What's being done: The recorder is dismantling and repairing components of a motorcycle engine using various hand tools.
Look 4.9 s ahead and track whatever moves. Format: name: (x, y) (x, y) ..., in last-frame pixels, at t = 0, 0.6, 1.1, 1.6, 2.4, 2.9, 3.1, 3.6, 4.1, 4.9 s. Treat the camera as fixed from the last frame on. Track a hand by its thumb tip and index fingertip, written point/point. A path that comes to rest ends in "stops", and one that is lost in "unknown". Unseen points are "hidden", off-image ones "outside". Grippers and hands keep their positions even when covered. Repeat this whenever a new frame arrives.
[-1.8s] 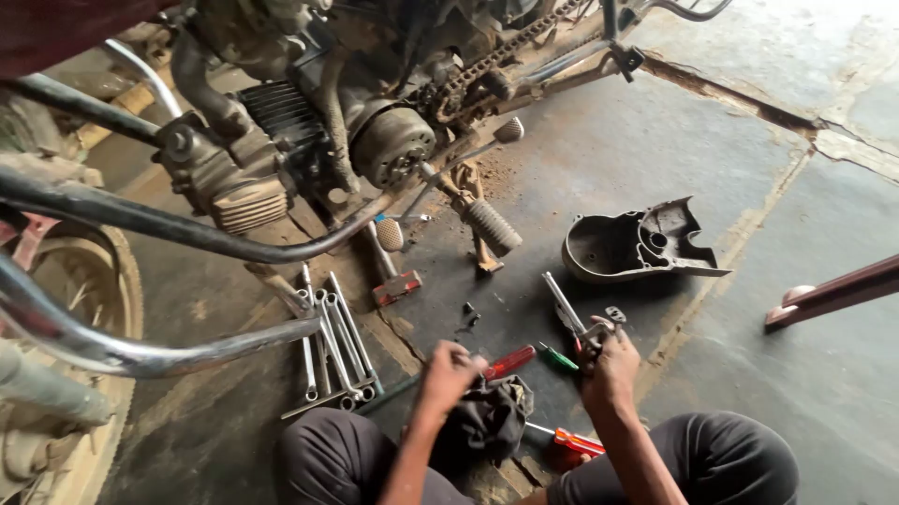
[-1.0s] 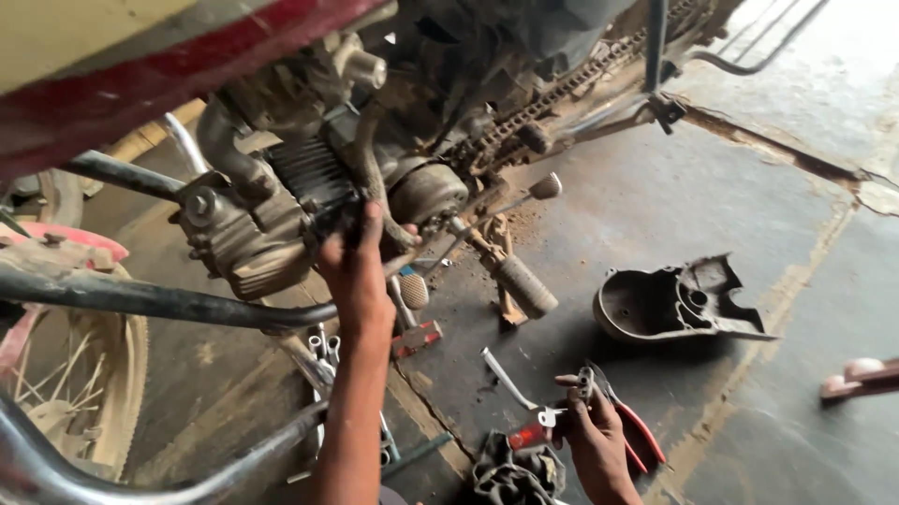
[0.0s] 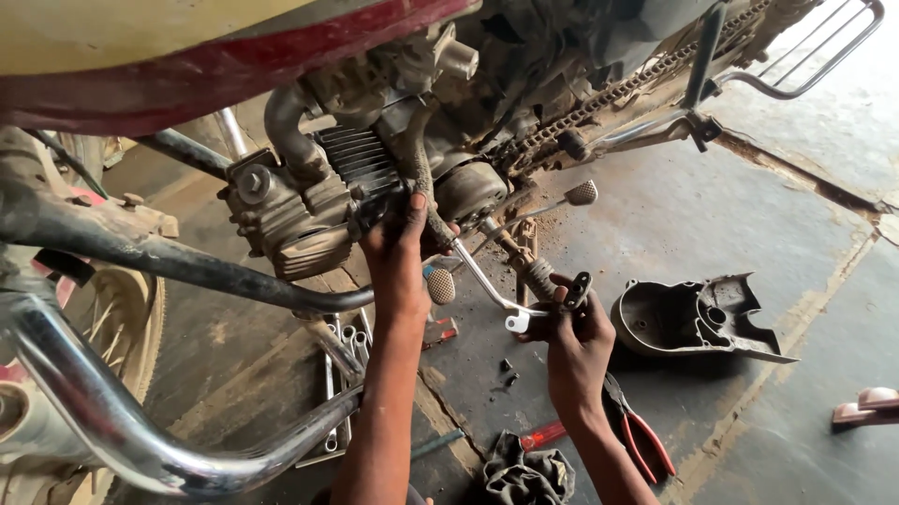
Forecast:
bent chrome pipe with flange: (508, 306) (492, 305) (503, 290) (494, 298) (493, 300) (482, 303) (475, 309) (490, 295) (489, 297) (481, 298)
left hand: (416, 196)/(427, 198) (411, 192)/(428, 206) (413, 194)/(424, 212) (425, 209)/(394, 182) (460, 231)/(424, 164) (414, 204)/(416, 174) (413, 192)/(420, 198) (418, 193)/(441, 189) (412, 196)/(430, 194) (409, 202)/(437, 217)
right hand: (563, 292)/(550, 278) (514, 311)/(549, 283) (537, 288)/(550, 293) (514, 308)/(514, 306) (542, 332)/(556, 335) (475, 314)/(501, 287) (470, 316)/(489, 297) (485, 314)/(506, 287) (481, 312)/(501, 286) (471, 310)/(500, 279)

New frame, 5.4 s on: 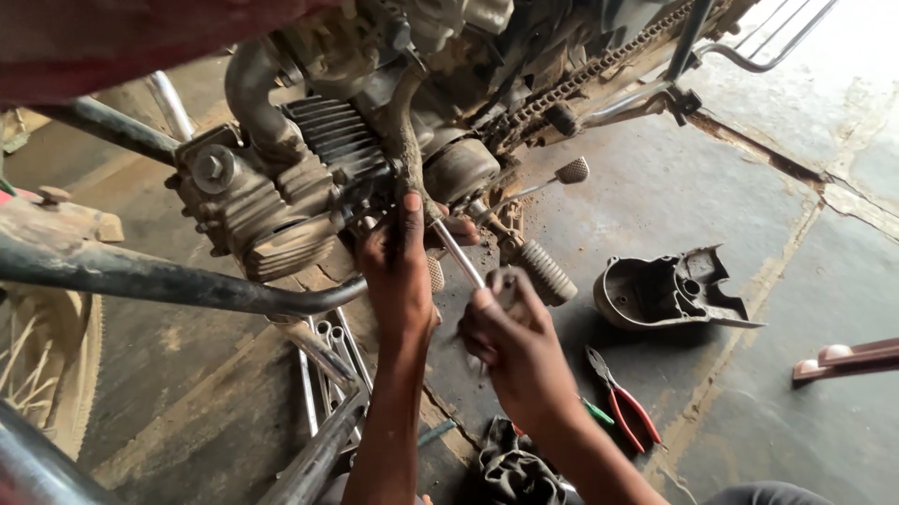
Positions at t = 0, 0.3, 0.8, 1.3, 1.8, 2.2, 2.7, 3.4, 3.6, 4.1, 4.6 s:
bent chrome pipe with flange: (478, 283) (471, 289) (492, 279) (485, 279) (500, 277) (490, 271) (486, 285) (494, 266) (491, 261) (489, 261) (484, 273)
dusty rubber hose: (407, 143) (406, 142) (410, 143) (424, 153) (415, 151) (413, 150) (422, 146) (420, 140) (421, 144) (422, 147) (403, 145)
left hand: (410, 197)/(437, 224) (412, 200)/(442, 216) (424, 182)/(433, 176) (438, 206)/(456, 180) (439, 196)/(461, 205) (434, 199)/(443, 203) (423, 169)/(452, 154) (438, 186)/(448, 159) (445, 188)/(463, 165) (458, 203)/(469, 194) (451, 205)/(453, 193)
right hand: (481, 292)/(490, 294) (467, 293)/(481, 284) (483, 281)/(522, 248) (494, 280)/(498, 295) (484, 270)/(515, 262) (492, 273)/(517, 242) (506, 276)/(508, 288) (492, 274)/(509, 248) (488, 265)/(487, 249) (494, 264)/(477, 301) (576, 257)/(543, 250)

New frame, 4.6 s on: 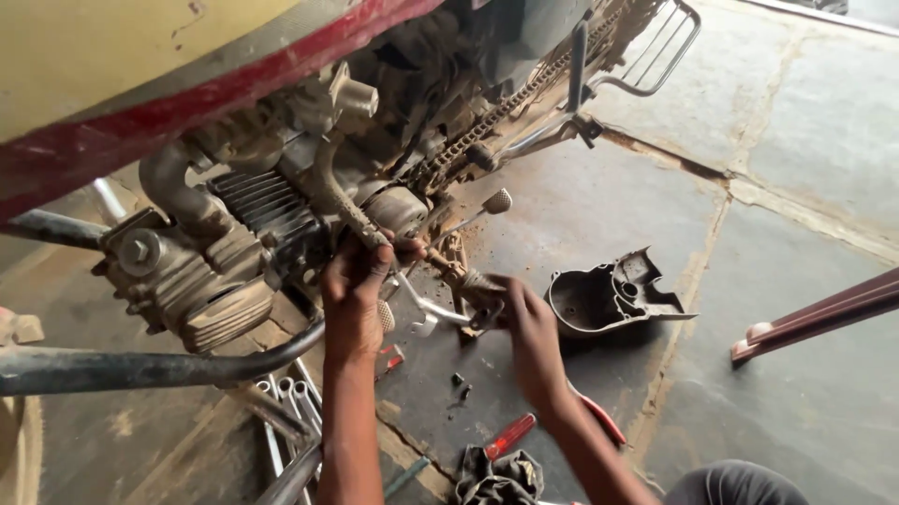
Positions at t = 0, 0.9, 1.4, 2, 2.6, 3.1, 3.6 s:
bent chrome pipe with flange: (428, 306) (436, 306) (422, 299) (442, 303) (426, 310) (425, 312) (408, 314)
dusty rubber hose: (337, 198) (354, 199) (346, 199) (357, 205) (345, 202) stops
left hand: (388, 247)/(390, 235) (394, 246)/(405, 237) (399, 244)/(402, 235) (409, 251)/(417, 248) (399, 243)/(403, 239) (398, 250)/(406, 250) (394, 249)/(401, 249)
right hand: (510, 280)/(483, 277) (454, 275)/(438, 297) (424, 305)/(438, 283) (445, 295)/(423, 322) (447, 347)/(451, 311) (456, 311)/(441, 311) (414, 332)/(433, 286)

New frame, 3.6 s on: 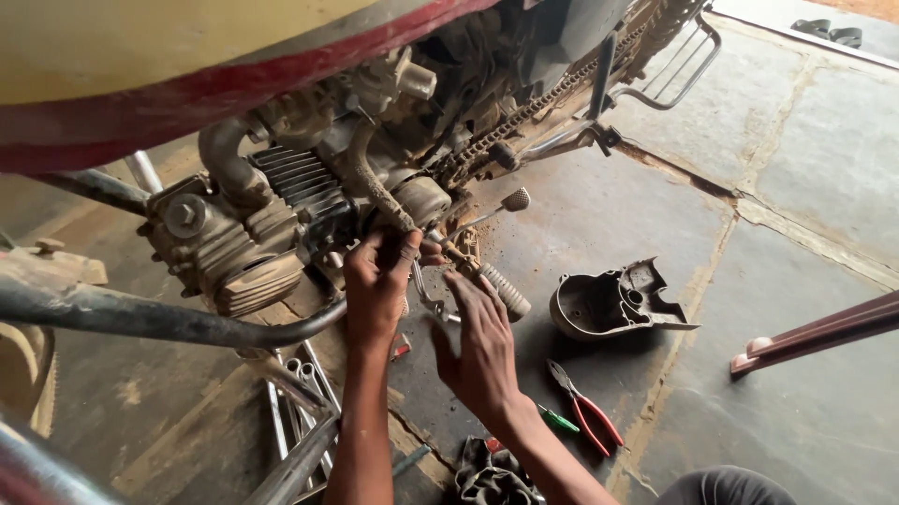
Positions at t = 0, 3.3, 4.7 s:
bent chrome pipe with flange: (426, 299) (406, 316) (415, 290)
red-handled pliers: (582, 404) (582, 404) (569, 360)
dusty rubber hose: (374, 184) (365, 162) (374, 158)
left hand: (415, 233)/(421, 234) (384, 223)/(382, 225) (387, 215)/(387, 196)
right hand: (431, 317)/(453, 271) (513, 470)/(502, 460) (570, 381)/(556, 375)

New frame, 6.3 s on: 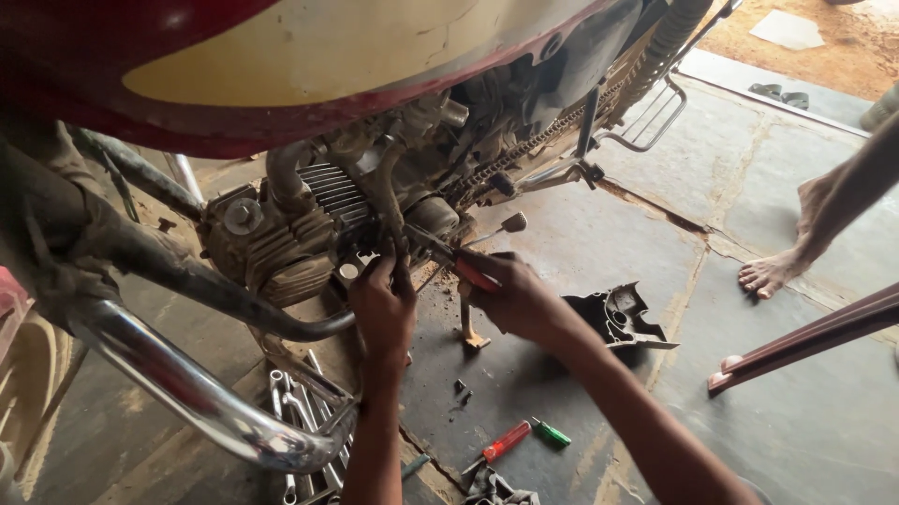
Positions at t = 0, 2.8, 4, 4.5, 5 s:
red-handled pliers: (457, 260) hidden (432, 318) (440, 320) (440, 316)
dusty rubber hose: (392, 208) hidden (403, 228) stops
left hand: (402, 259)/(400, 248) (440, 302)/(439, 285) (407, 296)/(413, 285) (414, 287)/(426, 285) (415, 286)/(427, 278)

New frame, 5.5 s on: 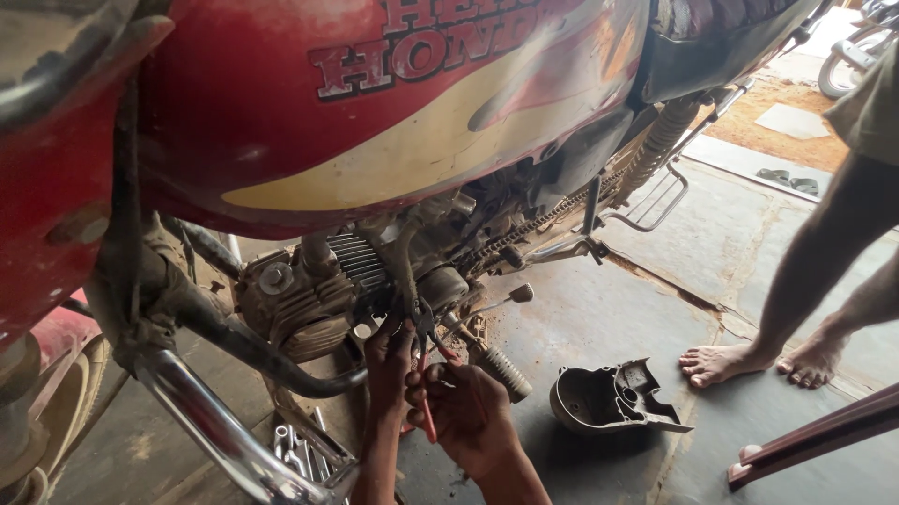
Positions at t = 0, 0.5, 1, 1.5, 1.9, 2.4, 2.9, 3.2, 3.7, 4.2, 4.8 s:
red-handled pliers: (430, 353) (440, 350) (452, 351) (442, 354) (457, 352) (447, 357) (454, 359) (456, 363) (458, 362) (447, 364) (440, 367)
left hand: (411, 321)/(421, 320) (412, 324)/(420, 330) (412, 327)/(420, 319) (409, 327)/(404, 309) (411, 333)/(417, 333) (408, 332)/(415, 341) (411, 333)/(420, 348) (411, 335)/(415, 326) (415, 331)/(412, 306) (408, 327)/(416, 312) (405, 326)/(415, 315)
right hand: (463, 362)/(435, 376) (474, 357)/(456, 370) (484, 361)/(467, 364) (474, 367)/(456, 373) (483, 358)/(461, 351) (477, 369)/(461, 376) (477, 370)/(469, 387) (478, 373)/(460, 374) (485, 373)/(465, 379) (481, 366)/(441, 376) (475, 377)/(433, 377)

